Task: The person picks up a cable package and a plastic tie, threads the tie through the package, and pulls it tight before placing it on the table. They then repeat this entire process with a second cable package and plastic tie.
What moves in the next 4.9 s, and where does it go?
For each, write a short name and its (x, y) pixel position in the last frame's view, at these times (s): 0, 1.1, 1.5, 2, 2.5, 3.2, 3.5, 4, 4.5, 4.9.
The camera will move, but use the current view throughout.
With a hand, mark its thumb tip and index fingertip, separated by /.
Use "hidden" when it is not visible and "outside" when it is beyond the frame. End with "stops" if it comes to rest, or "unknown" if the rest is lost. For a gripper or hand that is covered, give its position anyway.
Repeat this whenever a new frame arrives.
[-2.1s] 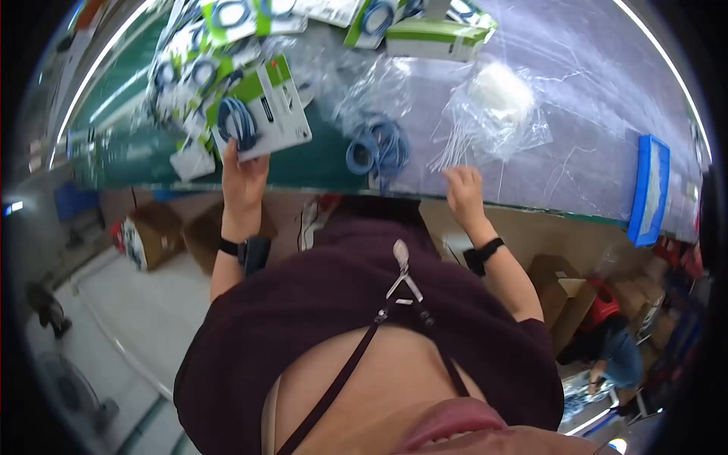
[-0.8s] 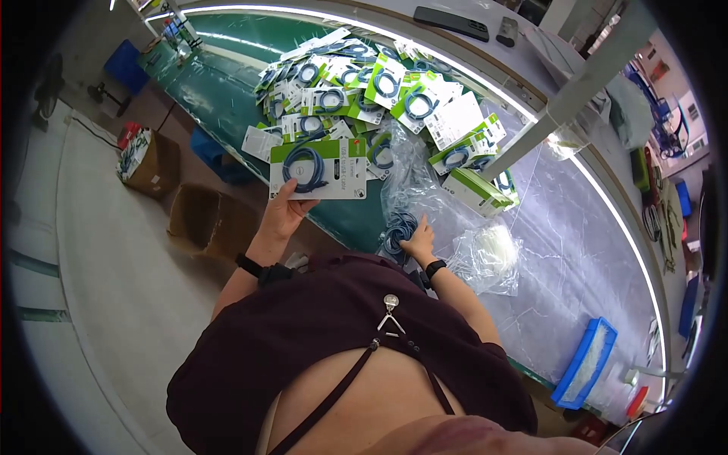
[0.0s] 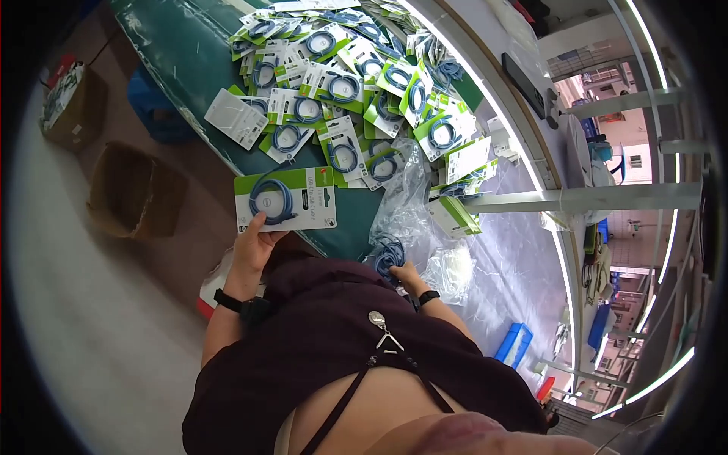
green and white card with coiled blue cable: (286, 199) (281, 207) (344, 229) (414, 202) (421, 229) (436, 262) (447, 265) (484, 269) (498, 271) (490, 267)
bunch of coiled blue cables: (387, 257) (435, 227) (445, 232) (487, 277) (523, 322) stops
left hand: (262, 212)/(267, 199) (254, 229)/(258, 209) (314, 251)/(319, 229) (393, 217)/(397, 203) (412, 232)/(411, 223) (430, 264)/(429, 252) (442, 265)/(441, 253) (477, 268)/(477, 260) (490, 265)/(489, 263) (482, 259)/(481, 260)
right hand: (391, 268)/(392, 265) (433, 218)/(440, 212) (433, 214)/(447, 214) (458, 247)/(465, 236) (447, 323)/(449, 321) (417, 282)/(419, 286) (422, 284)/(423, 286) (422, 288)/(423, 288) (431, 293)/(432, 292) (431, 290)/(431, 290)

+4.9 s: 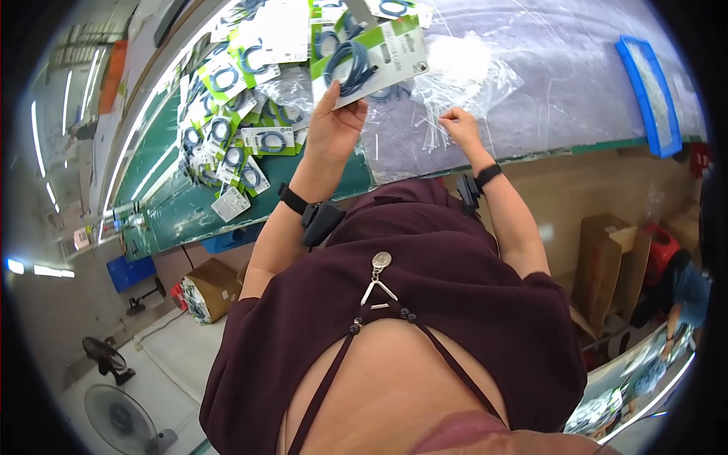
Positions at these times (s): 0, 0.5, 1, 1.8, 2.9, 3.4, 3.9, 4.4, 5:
green and white card with coiled blue cable: (367, 63) (353, 46) (348, 33) (259, 63) (351, 25) (364, 67) (371, 92) (411, 119) (368, 39)
white plastic zip tie: (435, 119) (396, 94) (388, 94) (307, 112) (355, 80) hidden hidden hidden (370, 96)
left hand: (331, 83)/(343, 79) (313, 76)/(327, 72) (311, 72)/(328, 65) (271, 92)/(281, 75) (327, 57)/(330, 42) (341, 102)/(325, 72) (333, 124)/(319, 95) (356, 158)/(367, 141) (353, 93)/(339, 60)
right hand: (441, 121)/(443, 119) (420, 95)/(419, 90) (414, 94)/(414, 89) (353, 98)/(342, 94) (389, 86)/(381, 78) (381, 105)/(368, 101) (377, 121)/(363, 107) (391, 144)/(380, 130) (403, 113)/(405, 80)

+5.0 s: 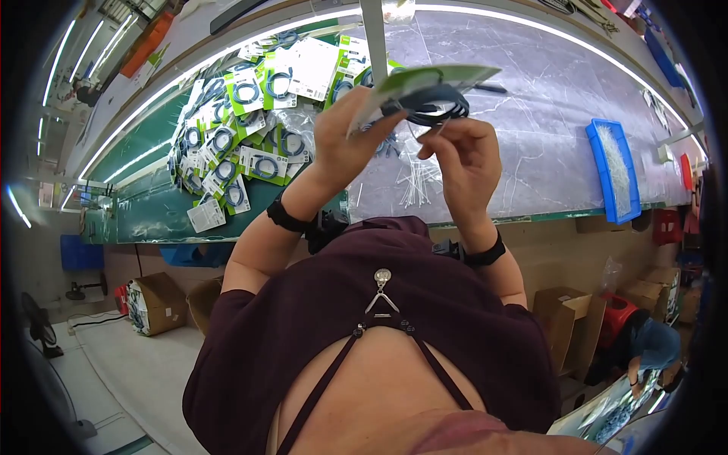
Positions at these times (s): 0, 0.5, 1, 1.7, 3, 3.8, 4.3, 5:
green and white card with coiled blue cable: (423, 93) (411, 86) (410, 91) (408, 95) (397, 90) (416, 92) (423, 102) (472, 199)
white plastic zip tie: (414, 130) (427, 93) (427, 95) (425, 97) (395, 123) (403, 121) (412, 131) (452, 130)
left hand: (400, 125)/(403, 100) (397, 111)/(389, 100) (395, 114)/(387, 102) (391, 121)/(381, 106) (367, 104)/(369, 92) (381, 103)/(382, 89) (391, 119)/(390, 100) (441, 200)/(452, 183)
right hand: (431, 146)/(440, 125) (429, 116)/(432, 113) (424, 118)/(427, 118) (419, 121)/(422, 120) (463, 101)/(466, 91) (425, 116)/(427, 102) (421, 121)/(428, 103) (445, 112)/(440, 114)

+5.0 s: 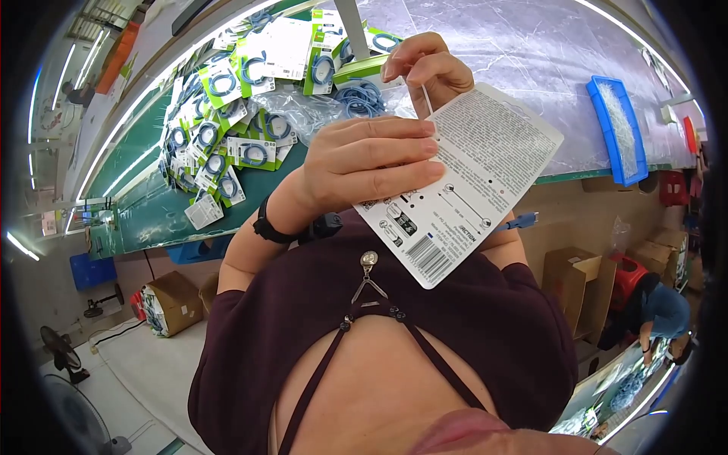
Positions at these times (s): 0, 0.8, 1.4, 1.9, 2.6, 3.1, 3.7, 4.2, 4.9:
green and white card with coiled blue cable: (457, 182) (377, 59) (348, 66) (368, 83) (375, 91) (365, 88) (362, 89) (362, 94) (369, 106)
white plastic zip tie: (428, 101) (369, 93) (348, 87) (370, 101) (369, 104) (367, 106) (368, 109) (368, 111) (369, 124)
left hand: (421, 186)/(431, 165) (343, 84)/(346, 68) (323, 87)/(328, 79) (341, 95)/(351, 84) (350, 97)/(357, 90) (353, 99)/(358, 90) (355, 102)/(353, 89) (351, 109)/(353, 97) (352, 123)/(352, 110)
right hand: (417, 80)/(411, 84) (391, 95)/(390, 70) (431, 86)/(436, 74) (402, 99)/(405, 88) (388, 109)/(392, 104) (387, 108)/(380, 97) (379, 115)/(374, 105) (387, 118)/(386, 94) (437, 100)/(432, 82)

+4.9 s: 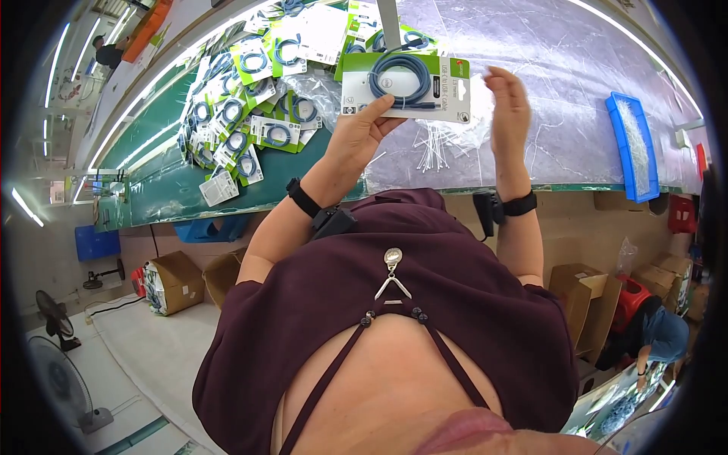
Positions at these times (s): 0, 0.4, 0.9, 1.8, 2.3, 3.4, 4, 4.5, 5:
green and white card with coiled blue cable: (406, 86) (409, 95) (411, 96) (406, 95) (405, 97) (394, 209) (392, 210) (390, 206) (421, 118)
white plastic zip tie: (404, 104) (403, 112) (402, 112) (424, 105) hidden hidden hidden hidden hidden
left hand: (388, 100)/(389, 89) (390, 103)/(392, 92) (372, 91)/(388, 91) (365, 108)/(386, 102) (393, 158)/(392, 153) (406, 195)/(414, 192) (411, 204)/(419, 199) (412, 202)/(419, 198) (373, 85)/(396, 91)
right hand: (470, 89)/(467, 71) (413, 121)/(415, 102) (415, 118)/(416, 101) (444, 79)/(431, 82) (431, 102)/(440, 80) (407, 208)/(404, 200) (409, 211)/(409, 202) (419, 214)/(415, 203) (456, 145)/(444, 133)

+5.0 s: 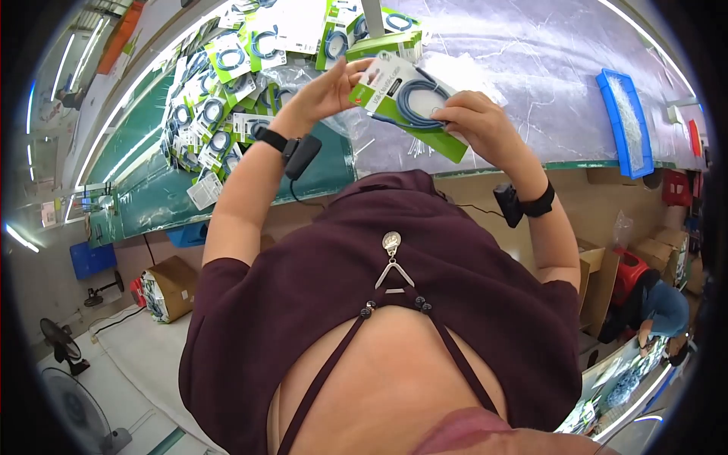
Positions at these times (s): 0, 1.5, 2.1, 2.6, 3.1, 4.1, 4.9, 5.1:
green and white card with coiled blue cable: (412, 105) (412, 80) (416, 91) (420, 95) (376, 75) (379, 63) (366, 30) (367, 33)
white plastic zip tie: hidden hidden hidden hidden hidden (417, 111) (382, 67) (382, 70)
left hand: (357, 72)/(383, 77) (408, 99)/(404, 80) (410, 106)/(406, 88) (405, 100)/(412, 93) (367, 87)/(370, 77) (353, 78)/(363, 76) (354, 61)/(364, 62) (354, 65)/(364, 67)
right hand: (451, 131)/(438, 120) (431, 108)/(433, 86) (432, 116)/(442, 84) (430, 113)/(431, 103) (456, 82)/(457, 76) (431, 111)/(430, 104) (417, 76)/(415, 66) (414, 79)/(414, 69)

